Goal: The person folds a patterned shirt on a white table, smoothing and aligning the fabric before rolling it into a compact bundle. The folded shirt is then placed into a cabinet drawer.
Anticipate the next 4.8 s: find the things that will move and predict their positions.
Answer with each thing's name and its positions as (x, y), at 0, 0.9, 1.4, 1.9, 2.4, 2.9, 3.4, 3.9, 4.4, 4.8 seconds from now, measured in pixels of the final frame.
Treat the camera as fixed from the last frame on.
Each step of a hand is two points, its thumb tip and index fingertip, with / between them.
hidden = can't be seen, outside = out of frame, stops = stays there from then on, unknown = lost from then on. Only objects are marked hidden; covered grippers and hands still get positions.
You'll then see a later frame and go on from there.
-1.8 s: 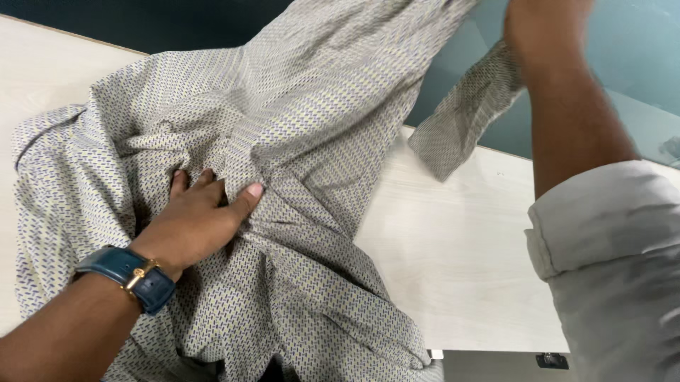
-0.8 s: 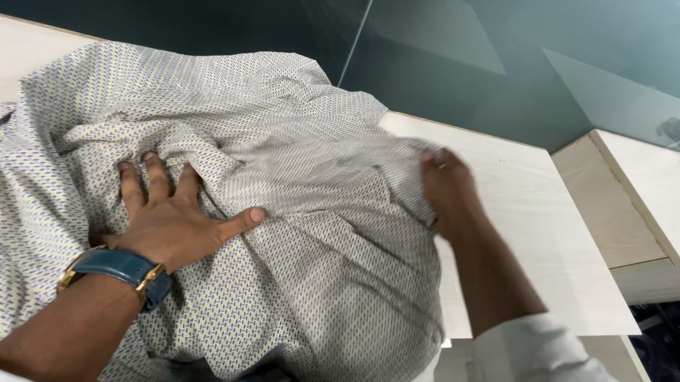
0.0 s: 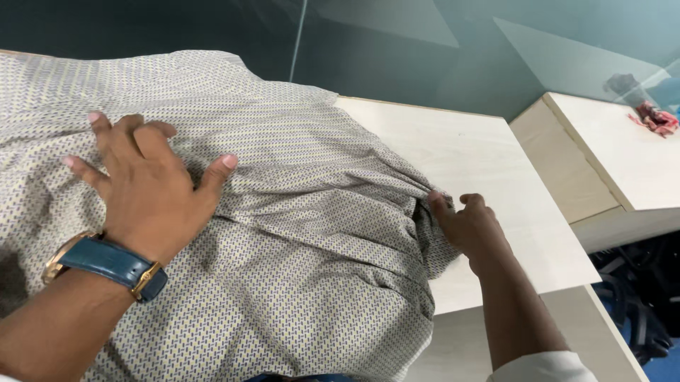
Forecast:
patterned shirt: (239, 207) (243, 191) (247, 188) (255, 187) (241, 193) (243, 202) (235, 216) (237, 206) (242, 215) (249, 195)
left hand: (232, 160)/(165, 140) (203, 155)/(147, 135) (192, 162)/(129, 134) (181, 163)/(115, 139) (195, 177)/(108, 167) (184, 158)/(111, 146) (143, 146)/(83, 120) (111, 130)/(15, 110) (121, 137)/(13, 121) (200, 191)/(136, 162)
right hand: (432, 202)/(463, 205) (445, 161)/(459, 125) (423, 218)/(464, 211) (450, 209)/(450, 205) (443, 198)/(485, 170) (394, 156)/(427, 142) (453, 162)/(461, 151) (470, 78)/(467, 66) (441, 146)/(459, 140) (454, 195)/(460, 208)

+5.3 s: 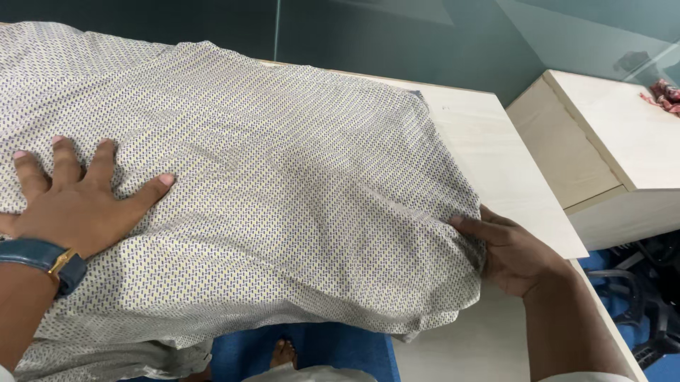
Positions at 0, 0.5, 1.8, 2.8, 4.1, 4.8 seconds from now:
patterned shirt: (228, 191) (229, 191) (241, 204) (239, 208) (251, 213) (254, 225)
left hand: (167, 185)/(101, 146) (169, 179)/(104, 144) (163, 155)/(73, 114) (83, 279)/(49, 323) (114, 284)/(162, 295) (55, 248)/(121, 241)
right hand: (454, 212)/(451, 204) (474, 216)/(502, 196) (381, 127)/(407, 109) (415, 228)/(423, 225) outside/(244, 305) (315, 291)/(315, 284)

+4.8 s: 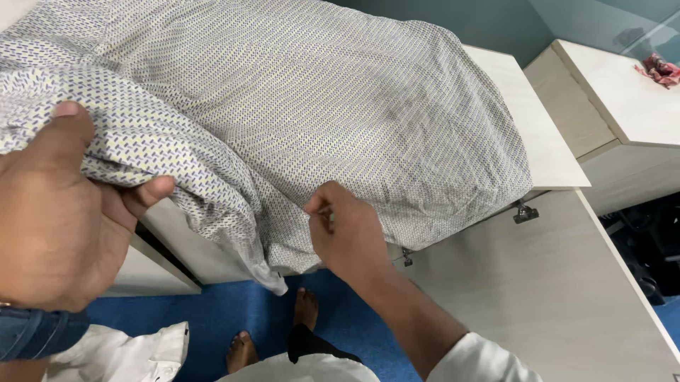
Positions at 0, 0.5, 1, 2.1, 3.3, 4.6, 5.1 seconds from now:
patterned shirt: (260, 127) (262, 120) (259, 125) (274, 124) (254, 140) (249, 122) (253, 124)
left hand: (77, 109)/(137, 120) (187, 154)/(198, 209) (131, 116)/(184, 129) (42, 46)/(68, 44) (126, 194)/(84, 261) (106, 58)/(24, 34) outside
right hand: (309, 212)/(309, 205) (195, 247)/(226, 201) (205, 247)/(247, 189) (344, 244)/(352, 231) (367, 195)/(378, 196) (336, 98)/(365, 75) (347, 89)/(377, 76)

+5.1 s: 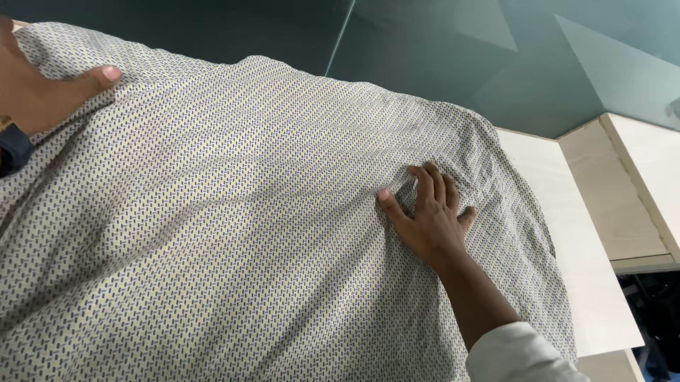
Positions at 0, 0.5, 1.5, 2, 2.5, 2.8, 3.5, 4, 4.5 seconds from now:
patterned shirt: (271, 223) (272, 239) (251, 302) (260, 268) (262, 249) (264, 247) (255, 254) stops
left hand: (110, 76)/(34, 57) (108, 102)/(95, 81) (62, 229)/(72, 202) (30, 163)/outside (3, 103)/outside (33, 125)/(5, 118) (98, 173)/(89, 130) (117, 179)/(83, 139) (127, 124)/(96, 100)
right hand: (382, 197)/(414, 171) (377, 164)/(394, 157) (308, 204)/(310, 152) (448, 99)/(447, 94) (416, 220)/(415, 193) (443, 184)/(456, 182) (390, 192)/(444, 164) (505, 176)/(479, 177) (520, 167)/(492, 155)

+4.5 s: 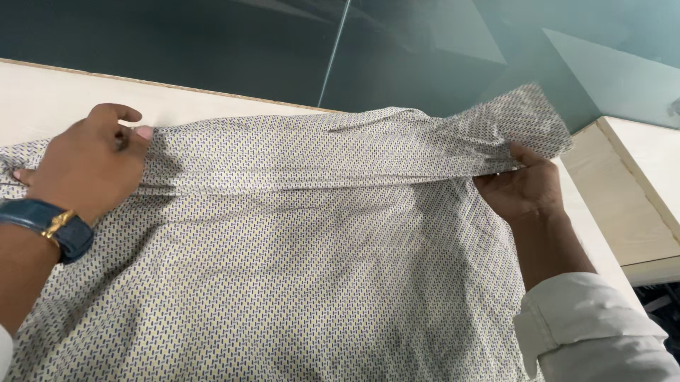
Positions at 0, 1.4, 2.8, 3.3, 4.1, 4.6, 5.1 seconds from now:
patterned shirt: (271, 244) (269, 247) (271, 254) (270, 257) (277, 242) (280, 279) (281, 273)
left hand: (159, 142)/(135, 127) (230, 171)/(192, 108) (129, 180)/(87, 128) (115, 185)/(91, 136) (90, 147)/(71, 125) (80, 268)/(74, 243) (107, 258)/(92, 225)
right hand: (513, 147)/(486, 141) (429, 153)/(465, 125) (408, 174)/(431, 110) (429, 182)/(433, 142) (469, 150)/(473, 129) (493, 251)/(493, 218) (492, 242)/(501, 200)

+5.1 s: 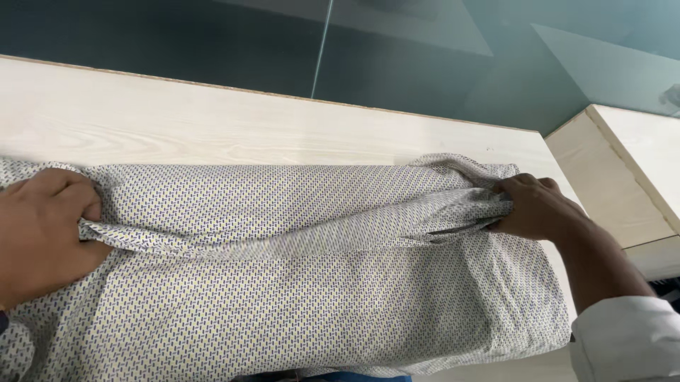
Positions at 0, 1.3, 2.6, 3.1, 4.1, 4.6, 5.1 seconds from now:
left hand: (100, 249)/(85, 215) (263, 235)/(244, 168) (166, 229)/(129, 189) (169, 231)/(132, 192) (170, 230)/(131, 189) (172, 227)/(128, 189) (178, 229)/(130, 194)
right hand: (488, 235)/(497, 194) (530, 192)/(527, 186) (425, 282)/(419, 221) (442, 210)/(449, 199) (470, 258)/(463, 234) (473, 247)/(464, 223) (523, 242)/(519, 220)

